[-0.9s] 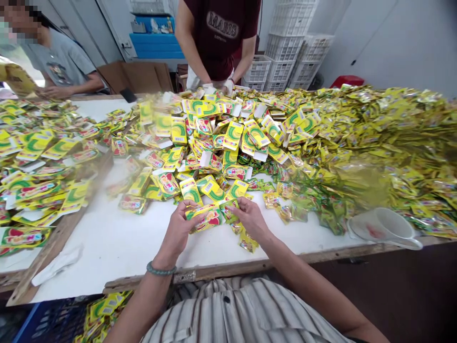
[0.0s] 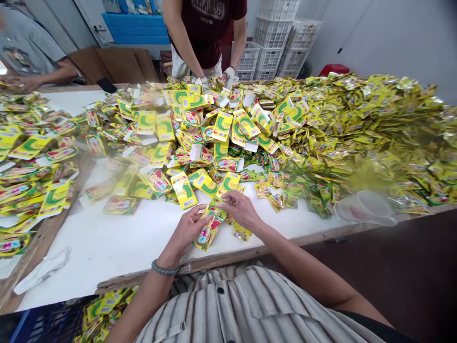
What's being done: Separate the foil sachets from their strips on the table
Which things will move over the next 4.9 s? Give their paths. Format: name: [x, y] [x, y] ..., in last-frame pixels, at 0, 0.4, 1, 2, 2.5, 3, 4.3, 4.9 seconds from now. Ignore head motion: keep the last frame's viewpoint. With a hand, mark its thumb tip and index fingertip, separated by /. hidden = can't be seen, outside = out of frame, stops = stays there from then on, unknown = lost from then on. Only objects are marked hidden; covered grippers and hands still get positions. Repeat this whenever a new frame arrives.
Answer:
yellow-green carton: [208, 230] [200, 228] [199, 233] [198, 237] [200, 228] hidden hidden hidden
yellow-green carton: [228, 185] [228, 185] [228, 185] [228, 185] [228, 185] [231, 185] [208, 228] [205, 231]
green foil sachet: [217, 208] [208, 207] hidden hidden hidden hidden hidden hidden
yellow foil sachet: hidden [228, 214] [211, 211] hidden hidden hidden hidden hidden
green foil sachet: hidden hidden hidden hidden hidden hidden [227, 202] [217, 212]
left hand: [215, 216]/[211, 205] [207, 213]/[200, 203] [209, 219]/[203, 205] [206, 218]/[204, 208] [209, 223]/[208, 215] [134, 189]/[119, 178] [215, 218]/[213, 207] [212, 217]/[211, 205]
right hand: [218, 201]/[226, 204] [228, 210]/[237, 211] [208, 207]/[217, 212] [201, 220]/[199, 212] [204, 211]/[203, 198] [234, 192]/[225, 187] [226, 199]/[222, 197] [230, 198]/[225, 189]

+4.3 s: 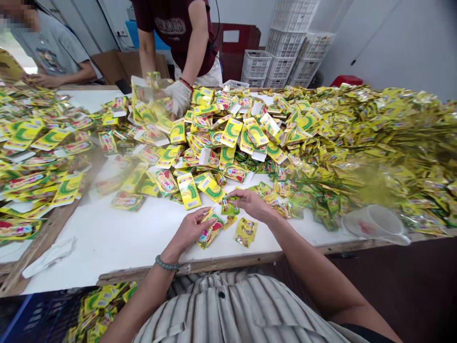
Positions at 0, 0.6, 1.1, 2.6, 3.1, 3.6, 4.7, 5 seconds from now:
yellow-green carton: [210, 231] [208, 233] [207, 233] [203, 239] [194, 229] [83, 167] stops
yellow-green carton: [189, 191] [189, 191] [189, 191] [189, 191] [189, 191] [194, 202] [212, 197] [209, 220]
green foil sachet: [230, 206] [220, 215] hidden hidden hidden hidden hidden hidden
yellow foil sachet: hidden [236, 195] [223, 207] hidden hidden hidden hidden hidden
left hand: [217, 221]/[216, 210] [215, 220]/[214, 208] [215, 219]/[213, 208] [212, 221]/[214, 213] [199, 217]/[199, 211] [180, 196]/[177, 194] [216, 207]/[212, 198] [213, 218]/[207, 212]
right hand: [230, 203]/[226, 201] [233, 202]/[229, 193] [224, 206]/[223, 203] [209, 235]/[207, 214] [205, 211]/[203, 201] [226, 186]/[231, 187] [255, 196]/[261, 198] [255, 194]/[258, 194]

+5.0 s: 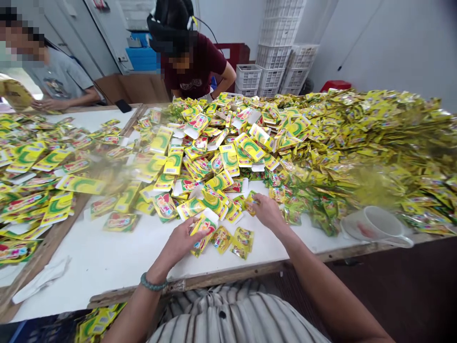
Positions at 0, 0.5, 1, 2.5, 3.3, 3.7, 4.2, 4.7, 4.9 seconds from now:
yellow-green carton: [204, 231] [197, 246] [200, 263] stops
yellow-green carton: [220, 181] [218, 182] [190, 227] [189, 261] [198, 231] [194, 229] [199, 231] stops
yellow-green foil sachet: [251, 203] [239, 205] [239, 205] hidden hidden hidden hidden hidden hidden
left hand: [207, 229]/[203, 223] [196, 222]/[199, 220] [186, 212]/[195, 205] [204, 253]/[207, 239] [209, 242]/[185, 213] [196, 238]/[186, 215] [199, 244]/[194, 217] stops
right hand: [251, 201]/[254, 202] [211, 201]/[216, 200] [190, 210]/[202, 222] [198, 217]/[201, 220] [204, 212]/[200, 217] [198, 235]/[190, 221] [198, 229]/[201, 213] [202, 226]/[201, 214] [202, 232]/[199, 212]

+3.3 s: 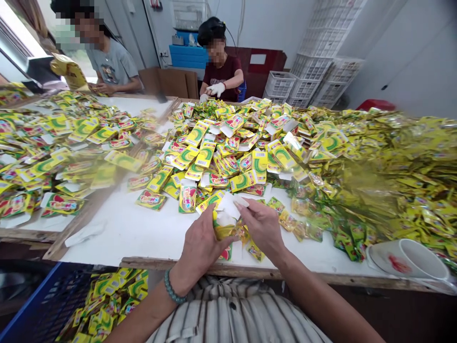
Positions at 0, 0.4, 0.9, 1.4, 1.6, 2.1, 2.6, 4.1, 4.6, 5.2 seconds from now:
yellow-green carton: [225, 222] [223, 219] [227, 222] [228, 225] [226, 224] [227, 225] [223, 223] [228, 230] [231, 231] [230, 228]
left hand: [233, 235]/[215, 203] [220, 228]/[216, 205] [224, 234]/[224, 208] [224, 236]/[227, 206] [222, 236]/[224, 206] [220, 236]/[224, 209] [227, 236]/[220, 209] [221, 242]/[228, 213] [219, 243]/[229, 213] [220, 239]/[226, 209]
right hand: [238, 205]/[232, 209] [233, 224]/[226, 210] [231, 219]/[231, 206] [235, 217]/[230, 207] [232, 223]/[228, 205] [234, 218]/[227, 207] [231, 223]/[224, 203] [235, 216]/[226, 217] [237, 217]/[230, 224] [234, 213]/[230, 209]

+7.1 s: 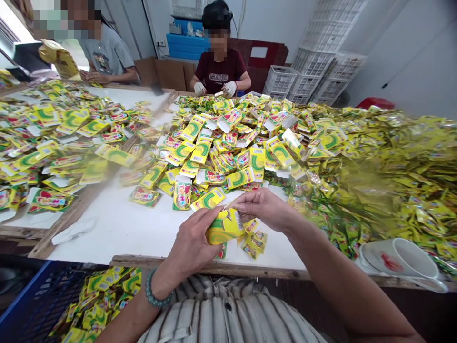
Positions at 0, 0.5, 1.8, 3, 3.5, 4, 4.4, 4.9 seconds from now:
yellow-green carton: [225, 226] [225, 229] [227, 234] [227, 225] [228, 223] [223, 263] [220, 265] [222, 268]
left hand: [217, 237]/[225, 207] [217, 240]/[225, 208] [216, 245]/[229, 212] [215, 234]/[223, 207] [219, 233]/[225, 207] [239, 261]/[239, 257] [240, 269]/[240, 263] [242, 275]/[240, 264]
right hand: [234, 209]/[232, 212] [233, 212]/[235, 211] [236, 219]/[241, 217] [232, 213]/[224, 211] [236, 216]/[229, 217] [235, 226]/[223, 222] [232, 230]/[221, 229] [232, 232]/[224, 231]

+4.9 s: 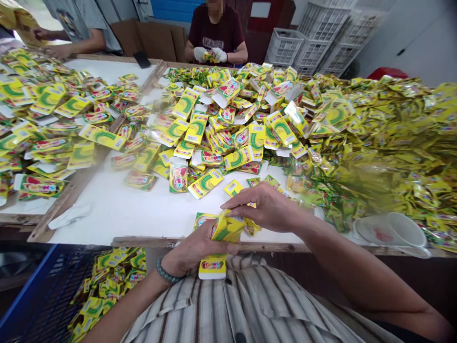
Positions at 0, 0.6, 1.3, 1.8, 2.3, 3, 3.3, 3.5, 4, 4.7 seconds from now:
yellow-green carton: [220, 245] [220, 245] [219, 243] [219, 249] [219, 245] [219, 245] [219, 247] [218, 248] [219, 249] [219, 254]
left hand: [240, 250]/[238, 240] [240, 250]/[238, 242] [239, 249]/[238, 242] [239, 254]/[239, 245] [240, 254]/[240, 242] [241, 253]/[239, 242] [241, 256]/[239, 245] [241, 258]/[239, 245] [238, 255]/[241, 245] [238, 263]/[243, 256]
right hand: [230, 211]/[221, 211] [227, 212]/[219, 209] [227, 212]/[220, 207] [235, 211]/[216, 214] [230, 217]/[217, 208] [227, 218]/[215, 213] [224, 217]/[219, 217] [224, 216]/[218, 215] [225, 215]/[220, 216] [228, 228]/[232, 235]

